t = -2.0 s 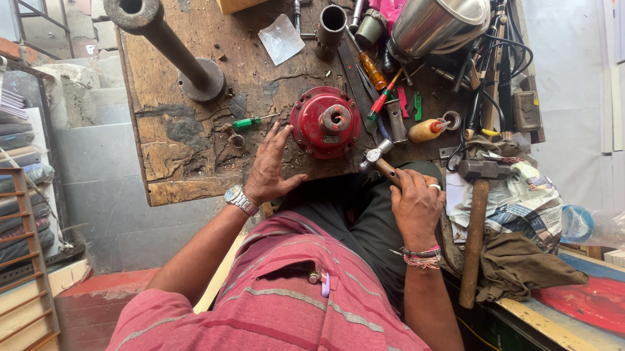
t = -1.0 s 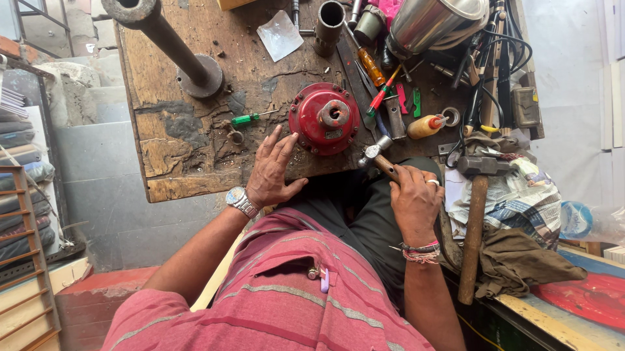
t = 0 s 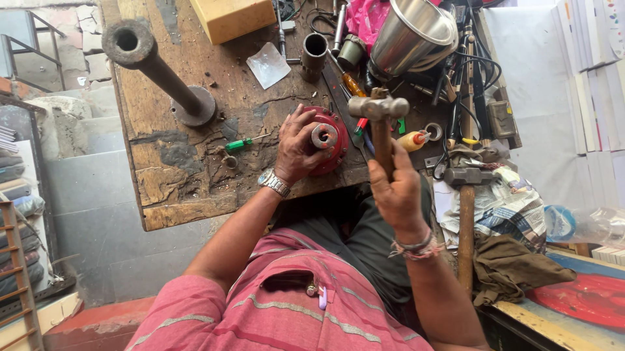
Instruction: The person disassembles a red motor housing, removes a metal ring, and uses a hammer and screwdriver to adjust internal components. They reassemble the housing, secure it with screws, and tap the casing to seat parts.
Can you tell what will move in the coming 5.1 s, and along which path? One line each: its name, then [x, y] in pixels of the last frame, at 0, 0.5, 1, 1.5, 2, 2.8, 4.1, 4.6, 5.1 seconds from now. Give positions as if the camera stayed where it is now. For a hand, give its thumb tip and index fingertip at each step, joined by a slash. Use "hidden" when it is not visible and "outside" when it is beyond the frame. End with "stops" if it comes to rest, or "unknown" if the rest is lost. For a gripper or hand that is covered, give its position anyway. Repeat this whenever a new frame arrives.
ball-peen hammer with wooden handle: [382, 137] [494, 137] [435, 125] [443, 115] [362, 144] [373, 164] [610, 217] [505, 155] [521, 179]
right hand: [371, 165]/[382, 137] [440, 183]/[468, 143] [409, 176]/[417, 153] [413, 167]/[434, 130] [362, 171]/[372, 151] [379, 206]/[385, 183] [495, 229]/[501, 186] [404, 177]/[410, 152] [406, 172]/[402, 159]

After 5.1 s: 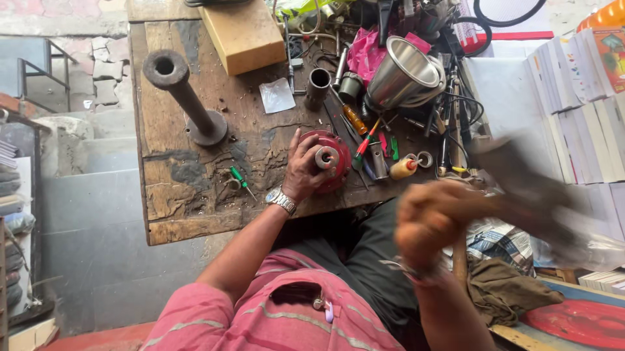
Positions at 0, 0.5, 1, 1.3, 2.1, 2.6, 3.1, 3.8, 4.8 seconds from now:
ball-peen hammer with wooden handle: [503, 203] [390, 168] [364, 184] [348, 186] [368, 217] [374, 207] [376, 207] [372, 204] [379, 186]
short metal sleeve: [326, 158] [325, 158] [325, 156] [326, 155] [324, 158] [324, 159] [257, 136] [244, 137] [244, 137]
left hand: [334, 170]/[326, 146] [334, 169]/[324, 145] [333, 168]/[326, 145] [335, 168]/[327, 144] [333, 169]/[322, 146] [326, 172]/[319, 142] [264, 140]/[253, 122] [291, 152]/[287, 143] [289, 156]/[287, 147]
right hand: [401, 195]/[397, 184] [389, 203]/[391, 188] [369, 217]/[375, 204] [354, 209]/[365, 204] [371, 231]/[382, 220] [382, 220]/[387, 201] [355, 212]/[354, 200] [378, 213]/[380, 200] [373, 201]/[378, 185]

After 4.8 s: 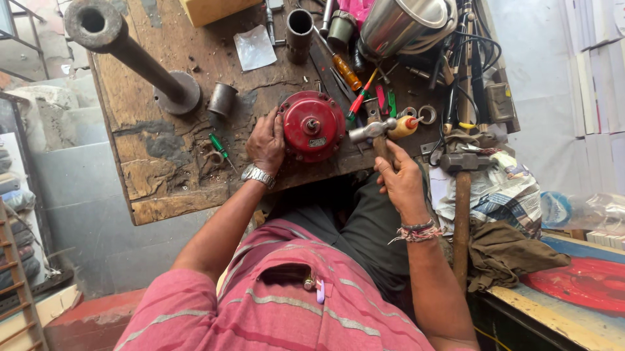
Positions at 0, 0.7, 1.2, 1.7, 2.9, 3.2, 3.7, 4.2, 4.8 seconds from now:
red motor housing: [311, 127] [312, 127] [313, 127] [301, 124] [306, 126] [304, 120] [303, 118] [302, 117] [302, 125]
ball-peen hammer with wooden handle: [380, 146] [369, 156] [368, 171] [363, 169] [369, 171] [373, 174] stops
left hand: [279, 117]/[276, 106] [280, 117]/[277, 108] [321, 134]/[287, 97] [280, 102]/[299, 95] [319, 145]/[288, 93] [314, 148]/[287, 93] [315, 145]/[289, 90] [316, 147]/[289, 91] [251, 102]/[222, 70]
right hand: [373, 163]/[378, 145] [368, 169]/[376, 150] [374, 180]/[369, 166] [364, 179]/[365, 163] [351, 171]/[356, 154] [305, 129]/[311, 102] [297, 116]/[295, 108] [299, 123]/[303, 101] [308, 201]/[305, 194]

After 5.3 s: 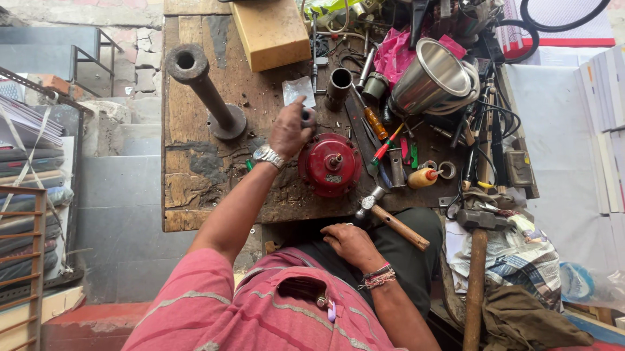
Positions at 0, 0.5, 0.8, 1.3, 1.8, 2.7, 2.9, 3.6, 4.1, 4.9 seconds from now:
red motor housing: [330, 165] [330, 165] [330, 165] [330, 165] [330, 165] [330, 168] [331, 169] [334, 179] stops
left hand: [312, 124]/[307, 91] [274, 77]/[275, 74] [280, 84]/[276, 86] [313, 144]/[309, 142] [303, 137]/[302, 137] [304, 161]/[304, 147] [304, 161]/[304, 148] [302, 157]/[301, 154] [309, 157]/[328, 148] [303, 161]/[305, 157]
right hand: [325, 240]/[324, 232] [328, 239]/[326, 230] [329, 240]/[327, 231] [331, 242]/[328, 232] [330, 241]/[329, 232] [335, 199]/[357, 164] [335, 201]/[357, 169] [347, 209]/[362, 173] [346, 207]/[363, 171] [345, 215]/[361, 177]

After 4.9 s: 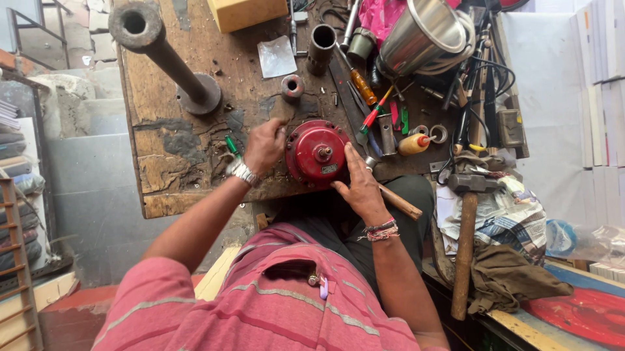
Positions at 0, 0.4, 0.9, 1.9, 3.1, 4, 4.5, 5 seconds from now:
red motor housing: [319, 153] [320, 153] [291, 179] [307, 131] stops
left hand: [286, 131]/[289, 126] [291, 154]/[293, 147] [264, 188]/[257, 166] [277, 131]/[275, 110] [279, 136]/[275, 111] [283, 143]/[275, 110] stops
right hand: [334, 184]/[349, 144] [334, 185]/[349, 144] [327, 188]/[320, 163] [353, 138]/[352, 130] [352, 147]/[353, 139] [348, 135]/[350, 128] [343, 128]/[344, 120] [339, 123]/[345, 121]

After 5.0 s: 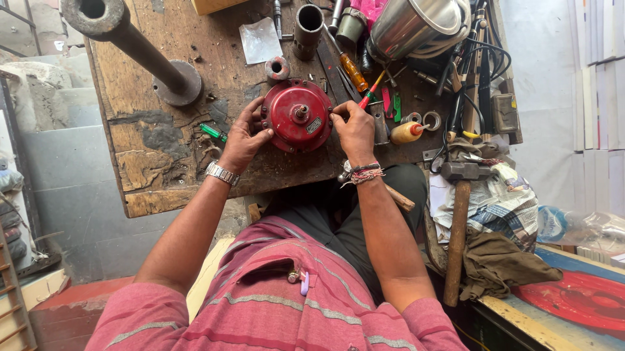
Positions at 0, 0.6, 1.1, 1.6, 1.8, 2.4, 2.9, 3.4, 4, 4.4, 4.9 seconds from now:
orange-handled screwdriver: [353, 73] [353, 73] [353, 73] [353, 73] [351, 68] [370, 115] [393, 110] [388, 108] [382, 109] [367, 105] [373, 98]
right hand: [328, 110]/[335, 108] [328, 112]/[336, 108] [362, 94]/[370, 88] [354, 84]/[367, 68] [356, 79]/[366, 66] [368, 119]/[378, 90] [381, 113]/[409, 82] [377, 109]/[401, 79] [373, 113]/[391, 82] [353, 110]/[368, 78] [354, 102]/[382, 59]

